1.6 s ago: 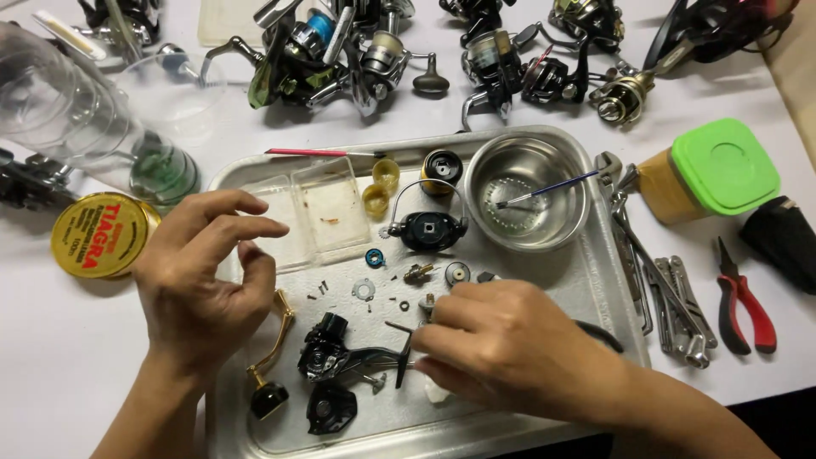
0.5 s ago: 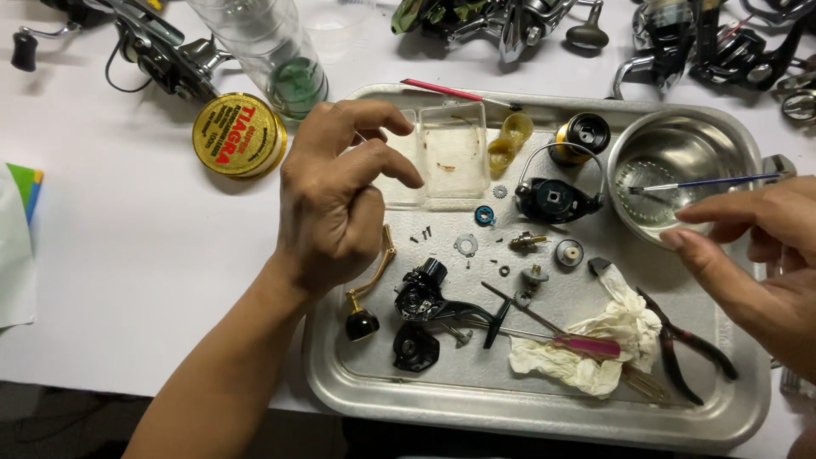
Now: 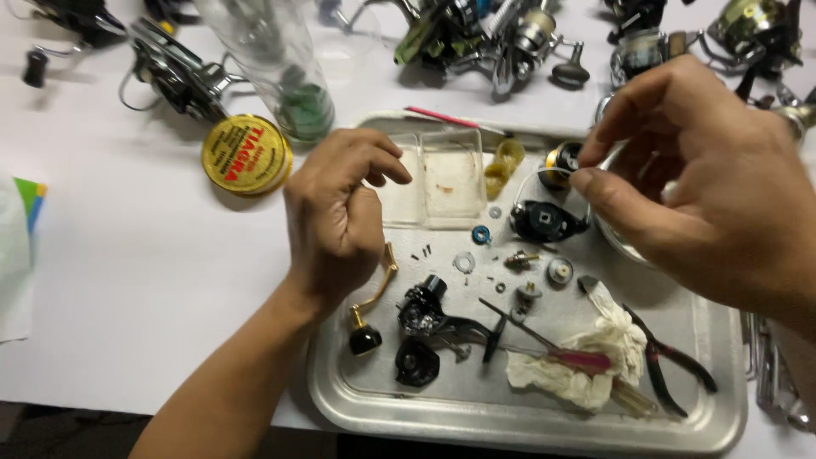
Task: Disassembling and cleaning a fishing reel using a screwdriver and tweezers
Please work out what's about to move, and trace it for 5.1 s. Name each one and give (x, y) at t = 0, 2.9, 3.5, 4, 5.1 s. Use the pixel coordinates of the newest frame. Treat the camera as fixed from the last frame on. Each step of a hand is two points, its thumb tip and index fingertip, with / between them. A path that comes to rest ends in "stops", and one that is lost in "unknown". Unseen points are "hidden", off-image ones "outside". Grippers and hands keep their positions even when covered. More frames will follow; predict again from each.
clear plastic bottle with green liquid: (268, 57) hidden outside (797, 266) (792, 265)
blue bottle cap: hidden outside (735, 140) (725, 158) (706, 170)
left hand: (362, 200)/(405, 185) outside/(783, 164) (791, 151)/(699, 149) (777, 165)/(692, 156) (754, 177)/(675, 165)

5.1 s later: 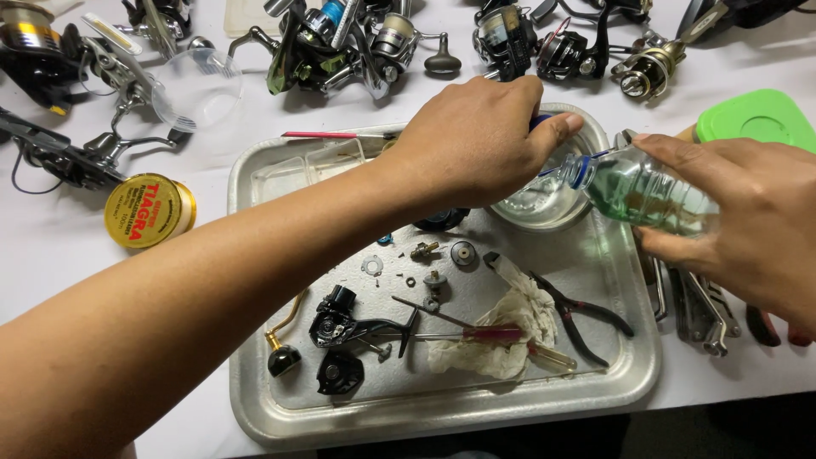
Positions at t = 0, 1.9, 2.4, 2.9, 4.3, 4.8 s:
clear plastic bottle with green liquid: (663, 191) hidden hidden (308, 88) hidden hidden
black reel body with foot: (342, 325) (342, 325) (342, 325) (342, 325) (446, 155) (528, 154)
left hand: (574, 120)/(521, 124) (613, 111)/(608, 92) (398, 96)/(381, 76) (171, 145)/(153, 134) unknown

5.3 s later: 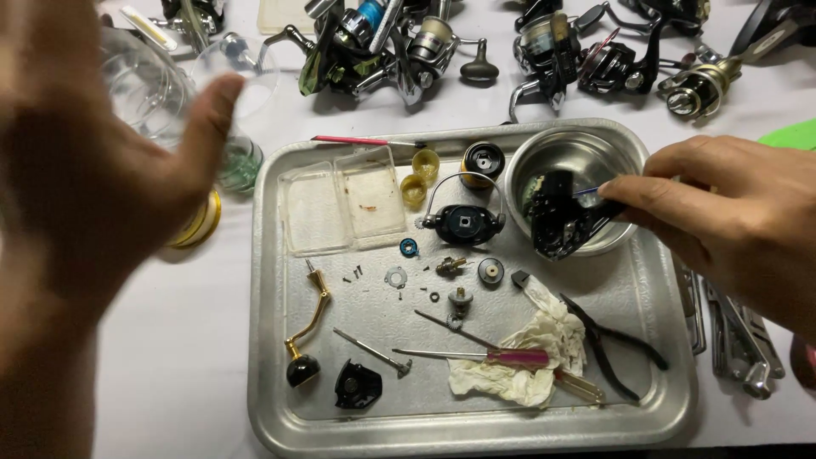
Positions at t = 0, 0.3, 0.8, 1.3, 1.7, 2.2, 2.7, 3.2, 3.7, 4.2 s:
black reel body with foot: (564, 219) (534, 240) (517, 264) (514, 264) (507, 231) (505, 220) (511, 206) (549, 193) (558, 193) (580, 202)
blue-handled brush: (587, 193) (587, 193) (587, 193) (587, 193) (587, 193) (587, 193) (585, 229) (619, 224) (616, 214) (656, 199)
stainless steel bowl: (571, 187) (571, 187) (571, 187) (571, 187) (571, 187) (571, 187) (576, 232) (575, 229) (584, 228) (584, 228)
left hand: (219, 75)/outside (485, 221)/(495, 200) (491, 262)/(502, 268) (489, 260)/(508, 268) (495, 266)/(502, 237) (493, 257)/(502, 222) (485, 226)/(491, 195) (520, 186)/(520, 167) (527, 206)/(528, 166) (557, 226)/(554, 193)
right hand: (627, 205)/(605, 179) (613, 203)/(584, 206) (577, 239)/(545, 230) (588, 243)/(545, 228) (592, 266)/(617, 223) (574, 272)/(610, 271) (593, 243)/(613, 227) (637, 224)/(644, 215) (604, 227)/(599, 210) (651, 228)/(649, 223)

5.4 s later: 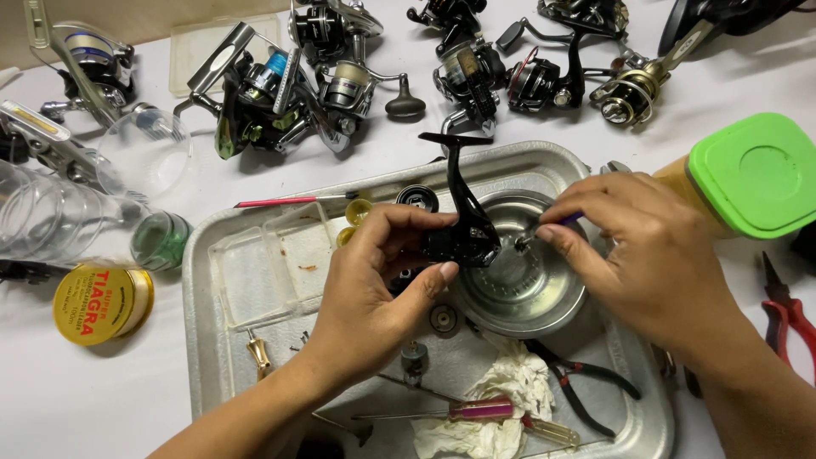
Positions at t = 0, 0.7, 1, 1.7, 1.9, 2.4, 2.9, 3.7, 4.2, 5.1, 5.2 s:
black reel body with foot: (467, 238) (450, 246) (454, 258) (463, 293) (467, 299) (469, 299) (474, 314) (476, 311) (472, 301) (465, 287) (464, 286)
blue-handled brush: (561, 223) (543, 242) (522, 261) (555, 330) (534, 341) (538, 346) (545, 354) (576, 349) (520, 335) (561, 302) (549, 296)
stainless steel bowl: (516, 264) (512, 288) (491, 314) stops
left hand: (452, 266)/(443, 226) (440, 276)/(416, 235) (449, 290)/(431, 247) (454, 322)/(429, 285) (459, 329)/(438, 286) (458, 328)/(446, 284) (456, 337)/(441, 296) (455, 339)/(438, 297) (456, 331)/(437, 297) (452, 321)/(445, 288) (448, 318)/(443, 287)
right hand: (544, 236)/(549, 218) (546, 239)/(550, 230) (524, 265)/(524, 252) (551, 318)/(569, 312) (513, 327)/(528, 317) (524, 330)/(536, 326) (533, 348)/(552, 342) (563, 341)/(578, 325) (516, 331)/(533, 328) (539, 297)/(559, 291) (527, 301)/(541, 290)

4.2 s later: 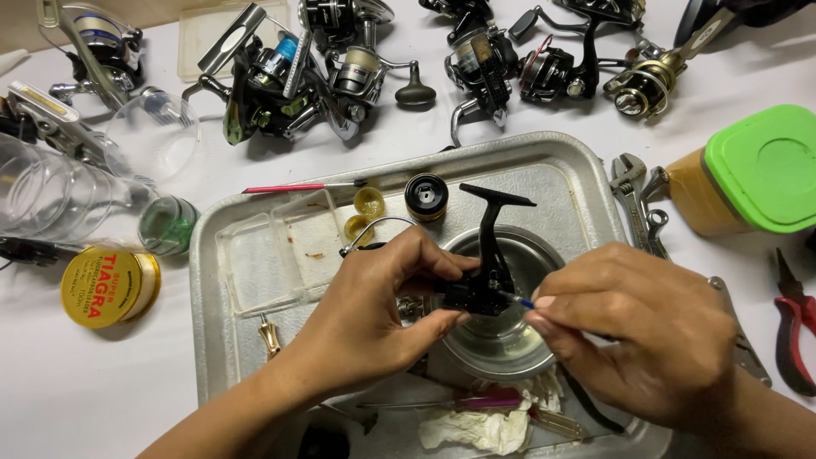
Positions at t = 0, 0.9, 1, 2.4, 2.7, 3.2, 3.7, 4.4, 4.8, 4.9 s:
black reel body with foot: (482, 287) (476, 273) (474, 272) (475, 280) (475, 276) (485, 289) (488, 304) (490, 302) (478, 291) (478, 291)
blue-handled brush: (542, 310) (578, 280) (564, 277) (565, 315) (525, 320) (579, 298) (557, 306) (617, 323) hidden hidden
left hand: (466, 317)/(447, 283) (461, 307)/(455, 273) (457, 304)/(453, 273) (467, 310)/(462, 268) (459, 298)/(450, 259) (462, 303)/(458, 262) (463, 312)/(462, 273) (465, 324)/(461, 278) stops
right hand: (529, 316)/(546, 313) (551, 284)/(571, 278) (537, 288)/(552, 278) (530, 315)/(548, 312) (513, 324)/(521, 317) (558, 312)/(576, 296) (533, 312)/(550, 302) (599, 329)/(585, 302) (522, 329)/(490, 296) (520, 328)/(488, 297)

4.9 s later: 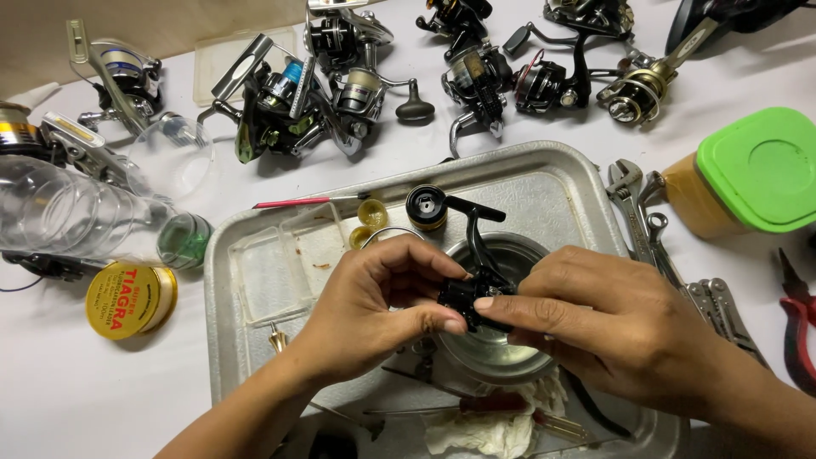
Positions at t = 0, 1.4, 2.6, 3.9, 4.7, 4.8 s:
blue-handled brush: hidden (528, 305) (582, 296) (516, 311) (534, 291) (518, 298)
left hand: (464, 325)/(457, 281) (447, 298)/(467, 267) (445, 285)/(450, 249) (458, 293)/(456, 258) (447, 281)/(460, 251) (453, 289)/(464, 260)
right hand: (516, 328)/(484, 299) (548, 341)/(504, 324) (577, 308)/(595, 290) (524, 323)/(522, 319) (549, 309)/(555, 306) (529, 316)/(523, 312)

